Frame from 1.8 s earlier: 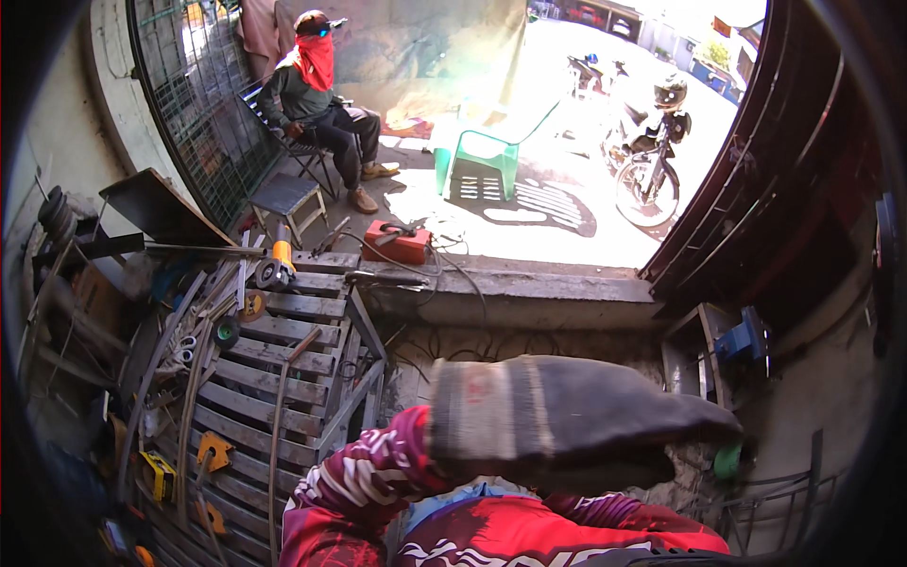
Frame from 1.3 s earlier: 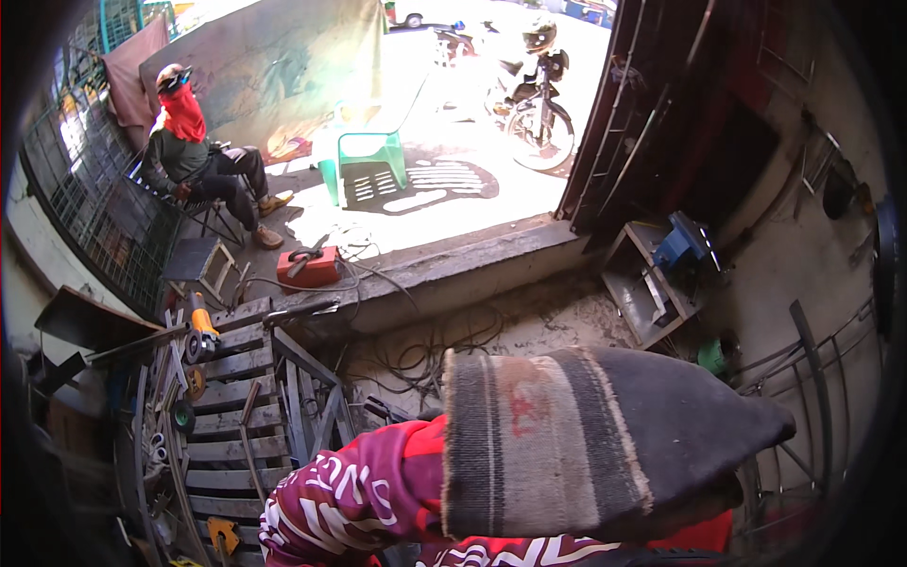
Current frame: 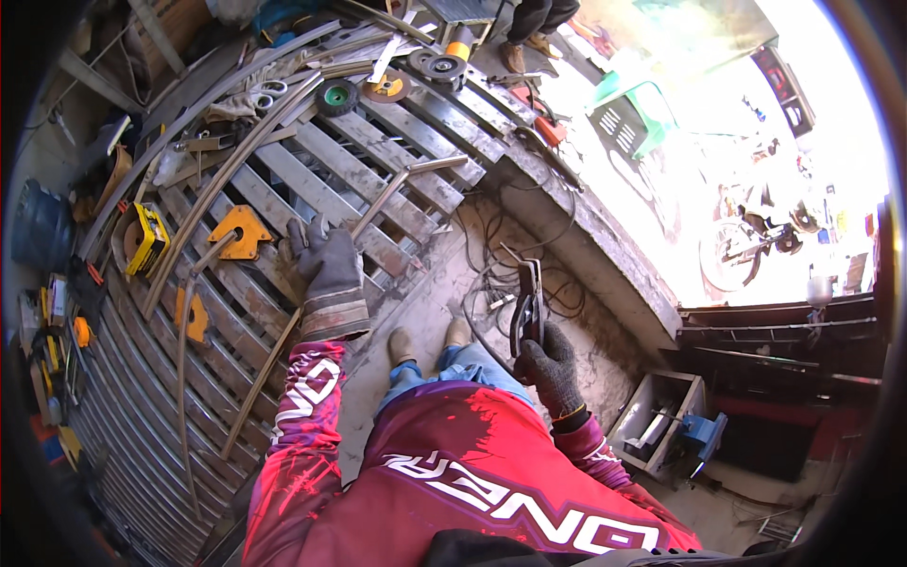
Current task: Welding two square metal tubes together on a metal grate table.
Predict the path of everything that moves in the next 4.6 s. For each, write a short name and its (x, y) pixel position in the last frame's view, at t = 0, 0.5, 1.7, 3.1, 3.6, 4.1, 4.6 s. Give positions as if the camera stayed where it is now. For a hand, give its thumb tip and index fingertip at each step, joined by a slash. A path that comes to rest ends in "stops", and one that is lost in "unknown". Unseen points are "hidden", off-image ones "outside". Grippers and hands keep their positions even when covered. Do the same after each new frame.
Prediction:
bent steel tube with short angled end: (356, 231) (377, 219) (391, 208) (408, 195) (406, 192) stops
black welding electrode holder with rod: (529, 309) (546, 261) (513, 259) (483, 255) (484, 248) (480, 246) (472, 240)
left hand: (343, 235)/(333, 221) (349, 235)/(344, 218) (378, 252)/(376, 221) (389, 243)/(384, 220) stops
right hand: (525, 343)/(523, 331) (551, 290)/(548, 284) (519, 289)/(519, 266) (495, 284)/(500, 257) (496, 275)/(500, 251) (491, 275)/(496, 249) (486, 269)/(489, 240)

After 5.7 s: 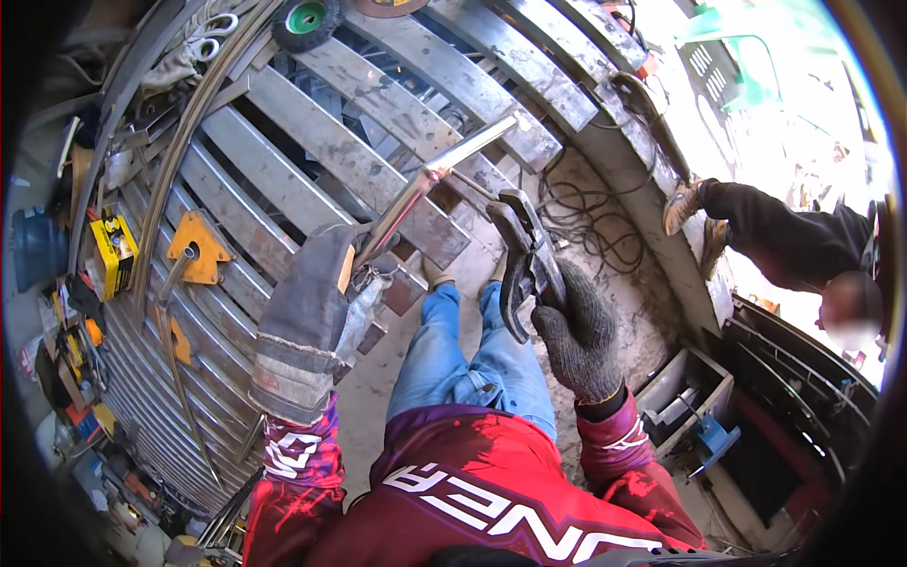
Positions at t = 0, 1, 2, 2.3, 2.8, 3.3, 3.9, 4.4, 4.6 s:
black welding electrode holder with rod: (529, 258) (514, 259) (527, 267) (524, 262) (592, 246) (617, 256) (566, 259) (543, 253) (538, 252)
left hand: (381, 273)/(371, 235) (380, 269)/(370, 236) (381, 278)/(371, 233) (384, 275)/(374, 238) (376, 257)/(369, 219) (372, 257)/(362, 220) (391, 279)/(378, 238) stops
right hand: (534, 313)/(551, 266) (527, 312)/(542, 258) (530, 317)/(548, 268) (532, 315)/(544, 267) (592, 304)/(600, 258) (619, 302)/(616, 267) (576, 309)/(580, 263) (552, 300)/(561, 250) (559, 297)/(557, 250)

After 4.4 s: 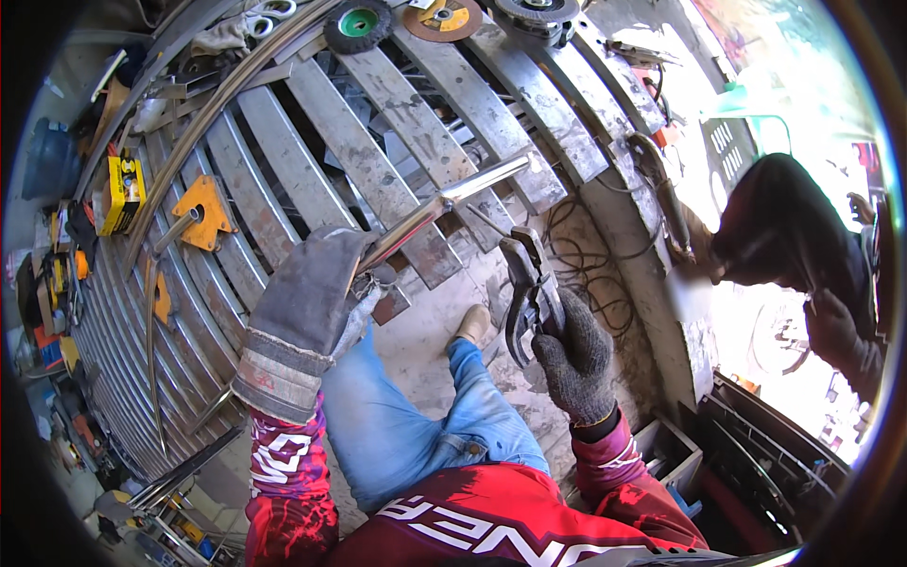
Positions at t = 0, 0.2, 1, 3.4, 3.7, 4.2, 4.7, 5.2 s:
bent steel tube with short angled end: (376, 254) (373, 253) (375, 252) (387, 264) (387, 266) (390, 266) (394, 266) (399, 266)
black welding electrode holder with rod: (531, 293) (527, 292) (519, 291) (550, 300) (531, 305) (531, 304) (531, 312) (560, 308)
left hand: (374, 282)/(375, 239) (373, 290)/(371, 240) (373, 287)/(373, 236) (380, 297)/(375, 244) (386, 295)/(381, 246) (396, 292)/(380, 249) (381, 297)/(373, 247) (389, 305)/(393, 249)
right hand: (531, 341)/(550, 293) (539, 339)/(545, 292) (532, 337)/(541, 290) (543, 347)/(564, 300) (531, 351)/(552, 305) (528, 353)/(552, 305) (529, 349)/(545, 311) (552, 357)/(572, 309)

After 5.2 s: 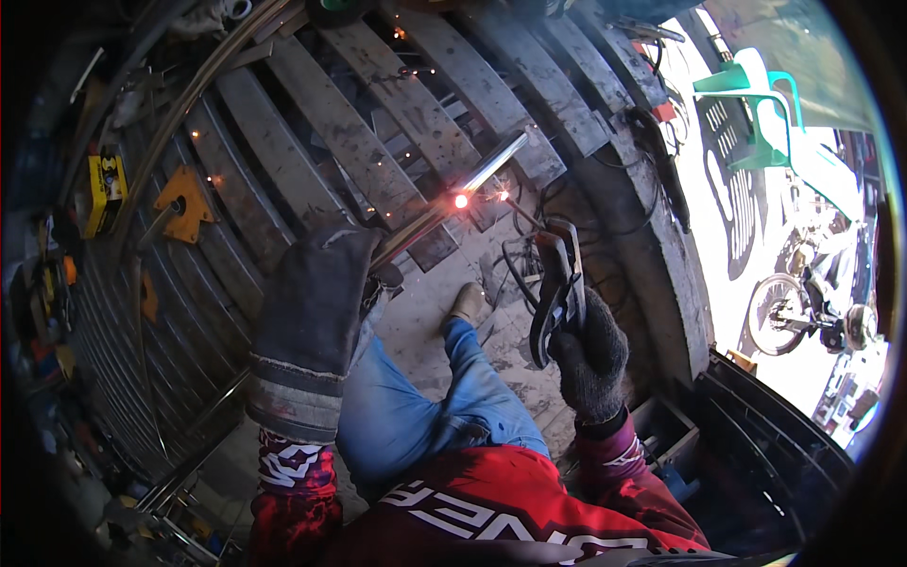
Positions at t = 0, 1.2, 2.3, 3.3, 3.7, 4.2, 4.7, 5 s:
bent steel tube with short angled end: (387, 248) hidden (393, 253) (397, 256) (398, 257) (405, 262) (402, 245) (403, 246)
black welding electrode holder with rod: (558, 286) (535, 292) (546, 294) (541, 300) (560, 290) (556, 298) (546, 296) (541, 292)
right hand: (552, 338)/(571, 288) (533, 341)/(556, 291) (544, 342)/(564, 293) (546, 338)/(552, 295) (555, 344)/(570, 291) (551, 345)/(570, 299) (544, 343)/(565, 299) (539, 341)/(561, 295)

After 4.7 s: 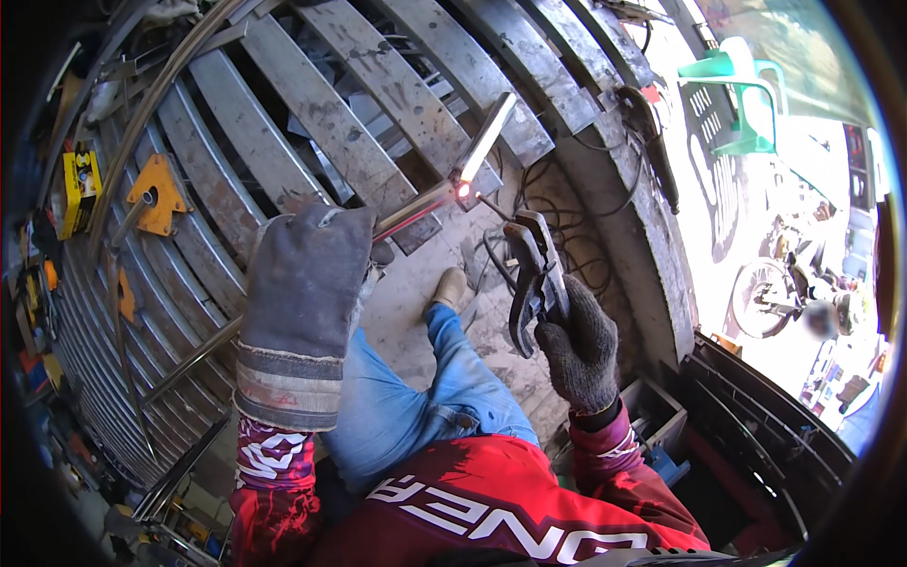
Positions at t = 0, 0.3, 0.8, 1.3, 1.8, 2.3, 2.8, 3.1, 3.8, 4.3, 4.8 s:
black welding electrode holder with rod: (536, 278) (530, 275) (529, 273) (542, 274) (534, 278) (527, 280) (537, 277) (535, 278) (515, 268) (508, 264) (526, 262)
left hand: (370, 246)/(363, 233) (361, 259)/(365, 226) (371, 267)/(362, 222) (373, 257)/(367, 229) (374, 254)/(362, 242) (371, 256)/(363, 238) (368, 259)/(368, 233) (366, 233)/(361, 213) (364, 210)/(359, 206) (373, 222)/(365, 208) (361, 209)/(359, 191)
right hand: (534, 327)/(555, 281) (529, 325)/(551, 277) (534, 322)/(547, 274) (538, 324)/(558, 274) (532, 329)/(553, 280) (526, 329)/(548, 282) (533, 327)/(556, 278) (531, 326)/(551, 280) (513, 314)/(536, 268) (510, 312)/(533, 267) (521, 308)/(537, 269)

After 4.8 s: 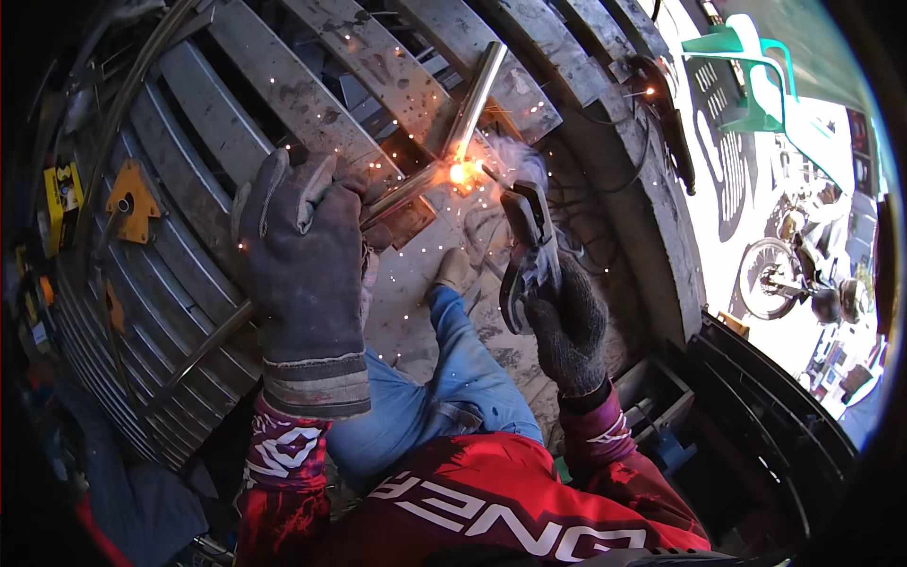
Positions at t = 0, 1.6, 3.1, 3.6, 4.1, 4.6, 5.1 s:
bent steel tube with short angled end: (371, 214) (371, 214) (370, 217) (371, 216) (370, 217) (356, 222) (288, 247)
black welding electrode holder with rod: (531, 249) (527, 248) (513, 248) (517, 245) (511, 246) (520, 240) (549, 238)
left hand: (344, 199)/(340, 180) (342, 189)/(336, 176) (348, 207)/(340, 196) (345, 201)/(342, 199) (329, 205)/(321, 171) (340, 223)/(333, 199) (226, 319)/(206, 285)
right hand: (527, 301)/(543, 257) (523, 300)/(540, 252) (514, 299)/(535, 252) (521, 297)/(543, 248) (515, 294)/(534, 250) (525, 298)/(548, 246) (554, 296)/(566, 244)

